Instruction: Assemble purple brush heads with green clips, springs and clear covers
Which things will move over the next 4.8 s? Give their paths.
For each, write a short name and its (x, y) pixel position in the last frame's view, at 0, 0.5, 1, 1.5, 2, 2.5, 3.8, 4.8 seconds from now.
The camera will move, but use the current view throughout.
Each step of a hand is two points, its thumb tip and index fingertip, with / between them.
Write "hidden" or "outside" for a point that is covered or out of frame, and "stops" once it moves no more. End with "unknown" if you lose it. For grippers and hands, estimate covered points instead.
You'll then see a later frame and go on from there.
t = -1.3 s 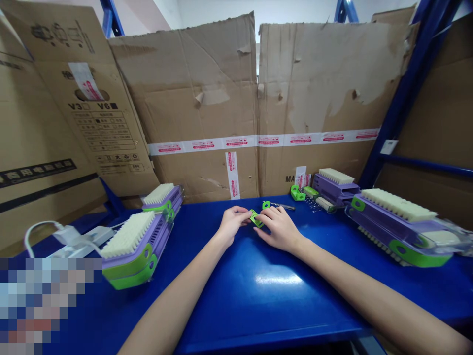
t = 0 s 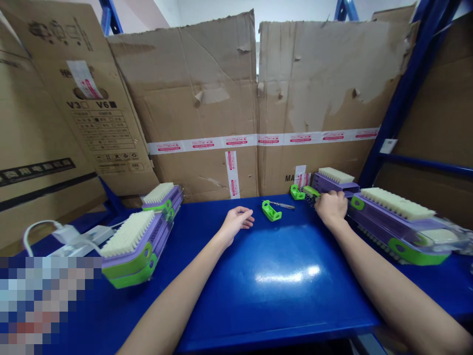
green U-shaped clip: (271, 211) (271, 211) (266, 212) (300, 218) (305, 208) stops
purple brush head with green end: (399, 217) (399, 217) (399, 217) (399, 217) (399, 217) (399, 217) hidden (264, 214)
clear plastic cover: (439, 236) (439, 236) (439, 236) (439, 236) (439, 236) (439, 236) hidden (293, 216)
small green and white brush insert: (438, 236) (438, 236) (438, 236) (438, 236) (438, 236) (438, 236) hidden (293, 215)
left hand: (255, 210)/(251, 213) (255, 209)/(251, 213) (255, 209)/(251, 213) (255, 210)/(252, 213) (255, 210)/(252, 214) (254, 210)/(252, 214) (256, 211)/(252, 214) (247, 198)/(256, 206)
right hand: (319, 200)/(321, 200) (315, 194)/(319, 196) (268, 221)/(265, 222) (300, 213)/(294, 211) (309, 206)/(301, 200) (308, 203)/(302, 199) unknown

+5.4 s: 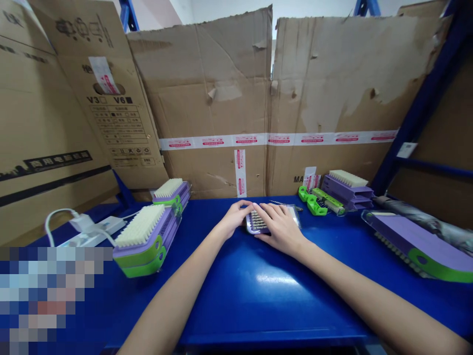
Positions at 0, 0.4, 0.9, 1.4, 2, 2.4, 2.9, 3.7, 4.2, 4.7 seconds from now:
purple brush head with green end: (260, 220) (254, 218) (254, 218) (253, 214) (253, 217) (251, 215) (231, 206) (237, 210) stops
clear plastic cover: (293, 217) (287, 219) (280, 220) (273, 222) (270, 221) (270, 219) (271, 221) (272, 222) stops
small green and white brush insert: hidden hidden hidden hidden hidden hidden (249, 207) (256, 211) stops
left hand: (258, 203)/(254, 205) (243, 195)/(244, 205) (256, 215)/(248, 206) (249, 209)/(241, 197) (262, 228)/(260, 205) (260, 226)/(259, 205) (235, 214)/(240, 198) (250, 224)/(246, 200) (253, 222)/(243, 203) (254, 222)/(244, 202)
right hand: (257, 232)/(252, 204) (266, 228)/(263, 202) (266, 227)/(265, 200) (266, 231)/(266, 202) (265, 229)/(259, 202) (265, 227)/(261, 198) (267, 228)/(263, 198) (267, 221)/(269, 199) (286, 204)/(284, 194) (288, 213)/(284, 205)

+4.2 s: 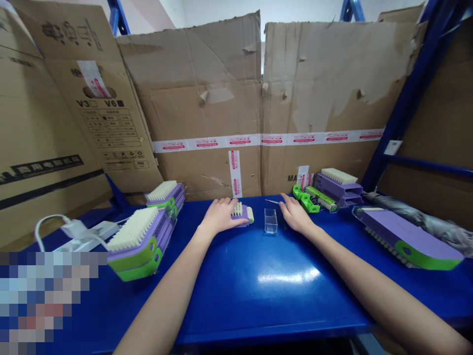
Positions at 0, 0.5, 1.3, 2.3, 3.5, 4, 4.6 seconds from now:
small screwdriver: (281, 203) (280, 206) (279, 206) (277, 206) (275, 209) (273, 205) (271, 203)
left hand: (248, 222)/(238, 203) (249, 221)/(239, 203) (250, 223)/(240, 204) (248, 215)/(243, 197) (244, 214)/(243, 199) stops
right hand: (281, 203)/(278, 193) (282, 212)/(279, 204) (286, 210)/(278, 201) (282, 209)/(274, 200) (282, 213)/(271, 206) (279, 208)/(269, 200) (277, 204)/(267, 201)

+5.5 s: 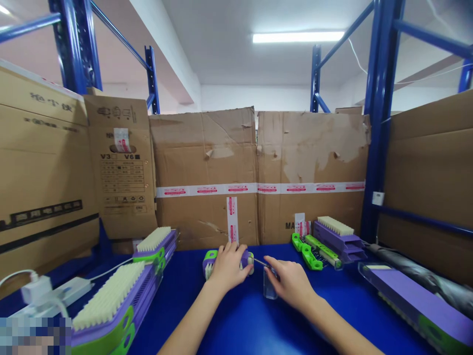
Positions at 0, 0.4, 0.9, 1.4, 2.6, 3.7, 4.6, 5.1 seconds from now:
purple brush head with green end: (228, 263) (226, 267) (227, 268) (222, 272) (221, 264) stops
clear plastic cover: (269, 283) (269, 283) (269, 283) (269, 283) (269, 283) (269, 283) (269, 283) (265, 269)
small screwdriver: (269, 267) (269, 268) (270, 268) (266, 270) (283, 264) (284, 267) stops
small green and white brush insert: (251, 262) (250, 265) (251, 265) (248, 266) (253, 259) (268, 273) stops
left hand: (250, 264)/(246, 250) (251, 264)/(250, 256) (252, 263)/(252, 256) (250, 264)/(249, 255) (253, 263)/(256, 254) (267, 281)/(277, 269) (267, 272)/(273, 267) (273, 287)/(277, 277)
right hand: (268, 268)/(262, 260) (269, 269)/(263, 260) (271, 270)/(266, 257) (267, 275)/(262, 261) (282, 264)/(283, 252) stops

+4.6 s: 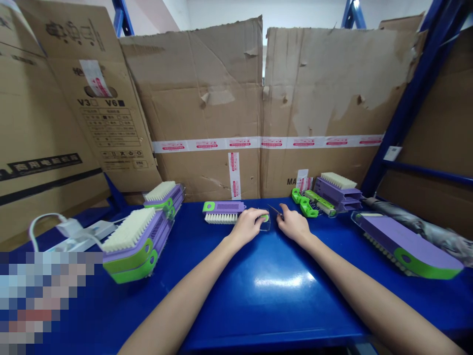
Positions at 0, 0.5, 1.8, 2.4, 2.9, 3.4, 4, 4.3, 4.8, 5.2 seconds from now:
clear plastic cover: (265, 226) (264, 214) (261, 213) (291, 212) (294, 213) (298, 212) (293, 216) (305, 228) (318, 226) (328, 225)
small green and white brush insert: (265, 218) (265, 218) (263, 214) (292, 211) (294, 213) (299, 211) (295, 216) (302, 224) (316, 224) (327, 223)
left hand: (265, 217)/(271, 214) (270, 228)/(274, 221) (242, 209)/(237, 201) stops
right hand: (280, 215)/(280, 205) (280, 215)/(280, 205) (267, 218)/(262, 206) (294, 212)/(293, 204) (300, 218)/(298, 216) (301, 217)/(302, 214) (298, 223)/(295, 215) (302, 221)/(302, 220) unknown

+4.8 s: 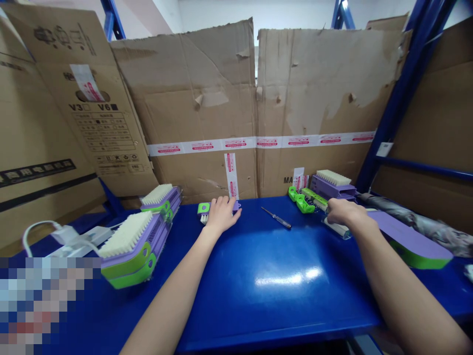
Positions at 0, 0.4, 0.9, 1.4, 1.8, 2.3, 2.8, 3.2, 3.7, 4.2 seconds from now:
purple brush head with green end: (219, 211) (219, 211) (219, 211) (219, 211) (219, 211) (219, 211) (219, 211) (219, 211) (220, 209) (244, 212)
clear plastic cover: (315, 223) (325, 221) (336, 219) stops
small green and white brush insert: (313, 221) (323, 220) (336, 219) stops
left hand: (240, 209)/(235, 202) (240, 209)/(235, 202) (240, 209)/(235, 202) (240, 209)/(234, 202) (240, 209)/(235, 202) (240, 209)/(234, 202) (240, 209)/(235, 202) (241, 210)/(235, 199) (239, 210)/(230, 201) (251, 209)/(246, 197)

